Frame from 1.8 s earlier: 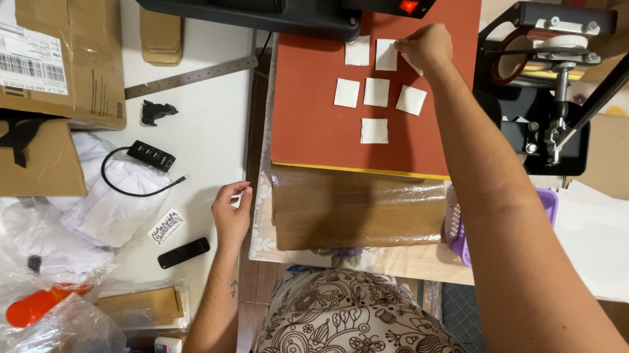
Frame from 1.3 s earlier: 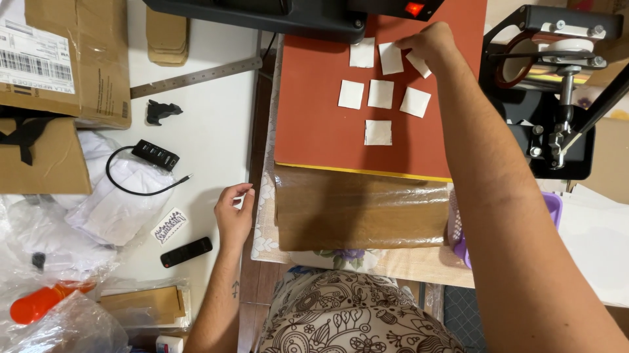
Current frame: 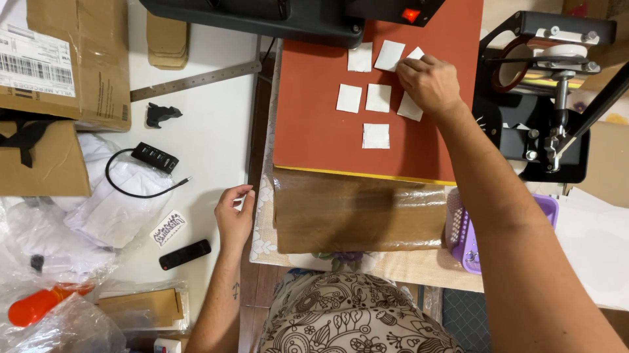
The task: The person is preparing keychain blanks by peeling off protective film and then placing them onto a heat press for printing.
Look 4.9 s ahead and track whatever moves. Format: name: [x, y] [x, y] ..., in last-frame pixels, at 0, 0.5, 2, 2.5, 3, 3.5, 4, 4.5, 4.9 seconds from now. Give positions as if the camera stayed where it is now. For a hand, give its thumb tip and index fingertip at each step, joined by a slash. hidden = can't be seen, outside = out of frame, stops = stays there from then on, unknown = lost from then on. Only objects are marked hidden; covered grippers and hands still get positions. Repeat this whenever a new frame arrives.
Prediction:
white paper-wrapped square blank: [360, 57] [360, 57] [360, 57] [360, 57] [360, 57] [359, 72] [360, 62] stops
left hand: [250, 193]/[251, 188] [254, 192]/[255, 186] [275, 198]/[277, 194] [273, 208]/[275, 202] [270, 208]/[272, 203] stops
right hand: [398, 67]/[399, 67] [387, 72]/[404, 38] [422, 60]/[438, 58] [384, 65]/[384, 77] [383, 70]/[380, 80] [378, 76]/[374, 78] [388, 56]/[385, 59] [380, 75]/[381, 76] [368, 86]/[358, 72]

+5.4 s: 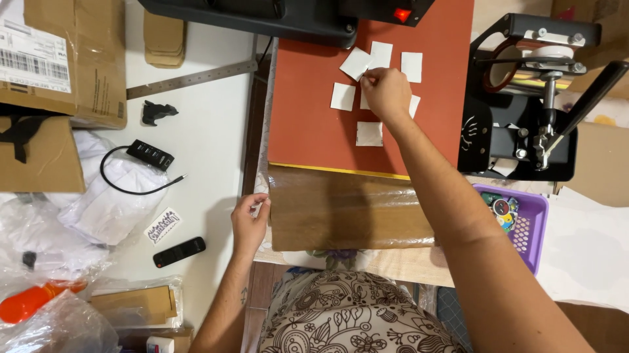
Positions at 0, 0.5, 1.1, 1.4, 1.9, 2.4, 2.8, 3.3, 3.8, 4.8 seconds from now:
white paper-wrapped square blank: [356, 64] [351, 55] [351, 51] [351, 51] [351, 51] [351, 51] [351, 51] [351, 51] hidden hidden
brown Teflon sheet: [350, 209] [350, 209] [350, 209] [360, 213] [384, 199] [370, 127] [361, 131] [361, 143] [362, 116] [354, 94]
left hand: [268, 201]/[267, 196] [267, 204]/[268, 199] [299, 250]/[300, 229] [290, 240]/[291, 239] [289, 175]/[289, 174] [259, 91]/[244, 78] [287, 194]/[268, 174] [286, 221]/[283, 224] [264, 176]/[264, 167] [243, 114]/[229, 105]
right hand: [364, 82]/[364, 77] [368, 68]/[366, 56] [417, 233]/[418, 222] [414, 256]/[421, 228] [480, 204]/[488, 187] [479, 78]/[481, 76] [462, 57]/[462, 57] [456, 33]/[456, 34] outside [448, 65]/[473, 29]

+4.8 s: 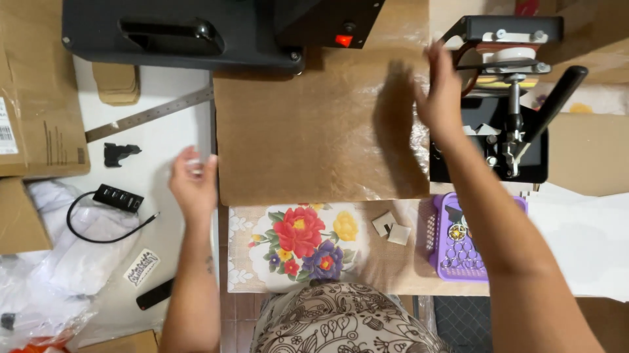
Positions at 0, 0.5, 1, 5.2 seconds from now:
black heat press top with red-grip handle: [201, 26] [213, 15] [224, 5] [328, 171]
right hand: [418, 78]/[439, 40] [423, 234]/[431, 218] [426, 250]/[432, 243] [339, 217]/[348, 203]

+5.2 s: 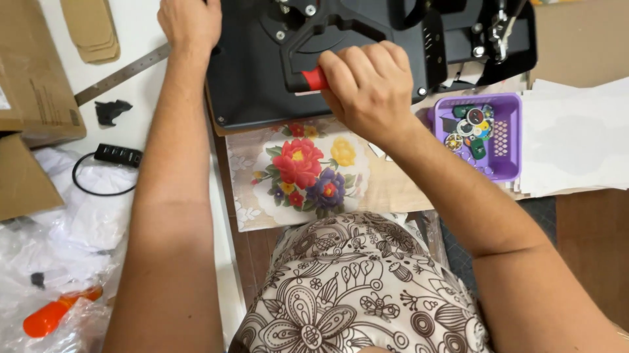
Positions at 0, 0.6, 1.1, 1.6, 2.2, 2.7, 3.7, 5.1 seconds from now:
black heat press top with red-grip handle: [310, 44] [349, 64] [374, 65] [373, 56] [364, 25] stops
white paper-wrapped square blank: hidden hidden [390, 142] [393, 149] [422, 145] [429, 142] [441, 132] [438, 134]
right hand: [323, 66]/[331, 58] [382, 92]/[385, 81] [399, 152]/[397, 133] [395, 150]/[399, 138] [430, 150]/[428, 133] [441, 151]/[447, 130] [450, 137]/[463, 114] [454, 133]/[457, 125]

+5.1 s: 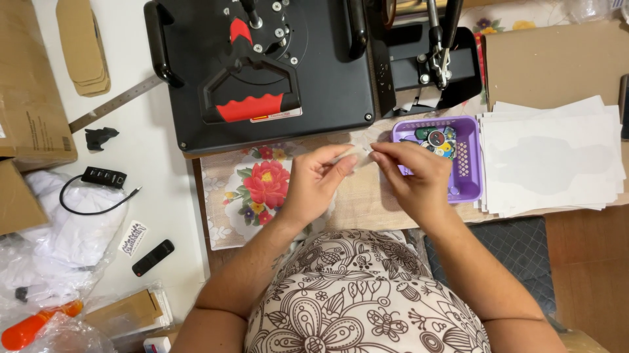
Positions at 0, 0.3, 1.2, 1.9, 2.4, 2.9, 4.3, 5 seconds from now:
white paper-wrapped square blank: [356, 157] [359, 168] [363, 158] [342, 152] [344, 148] [342, 142] [348, 161] [346, 160]
left hand: [356, 160]/[361, 149] [343, 168]/[346, 164] [330, 156]/[333, 138] [359, 158]/[357, 155] [355, 152]/[358, 153] [354, 147]/[356, 151] [355, 158]/[356, 171] [351, 157]/[347, 178]
right hand: [371, 155]/[370, 148] [380, 171]/[375, 177] [366, 164]/[365, 161] [364, 153]/[363, 151] [363, 146]/[364, 144] [363, 141]/[364, 140] [379, 164]/[368, 166] [372, 161]/[365, 163]

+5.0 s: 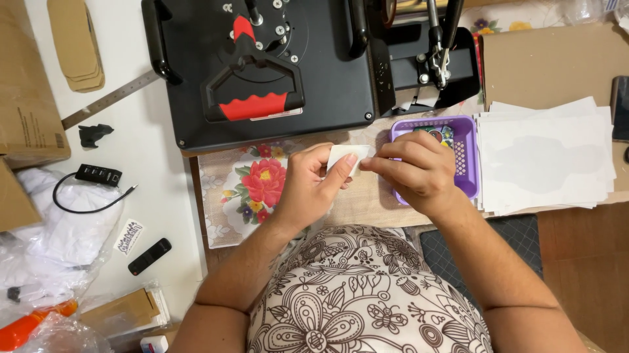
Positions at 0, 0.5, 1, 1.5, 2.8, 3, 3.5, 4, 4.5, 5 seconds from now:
white paper-wrapped square blank: [348, 159] [348, 159] [340, 160] [342, 163] [335, 156] [340, 159] [334, 158] [347, 151] [332, 144] [356, 137]
left hand: [353, 155]/[348, 177] [354, 156]/[343, 181] [345, 156]/[345, 177] [346, 162]/[345, 175] [340, 152]/[341, 168] [347, 155]/[347, 169] [342, 152]/[346, 166] [353, 149]/[352, 139] [337, 140]/[341, 148] [361, 136]/[364, 139]
right hand: [373, 160]/[366, 162] [370, 158]/[365, 160] [367, 160]/[370, 158] [356, 161]/[359, 159] [362, 159]/[365, 157] [357, 157]/[361, 153] [378, 162]/[377, 157] [353, 145]/[360, 147] [379, 143]/[378, 147] [366, 139]/[373, 135]

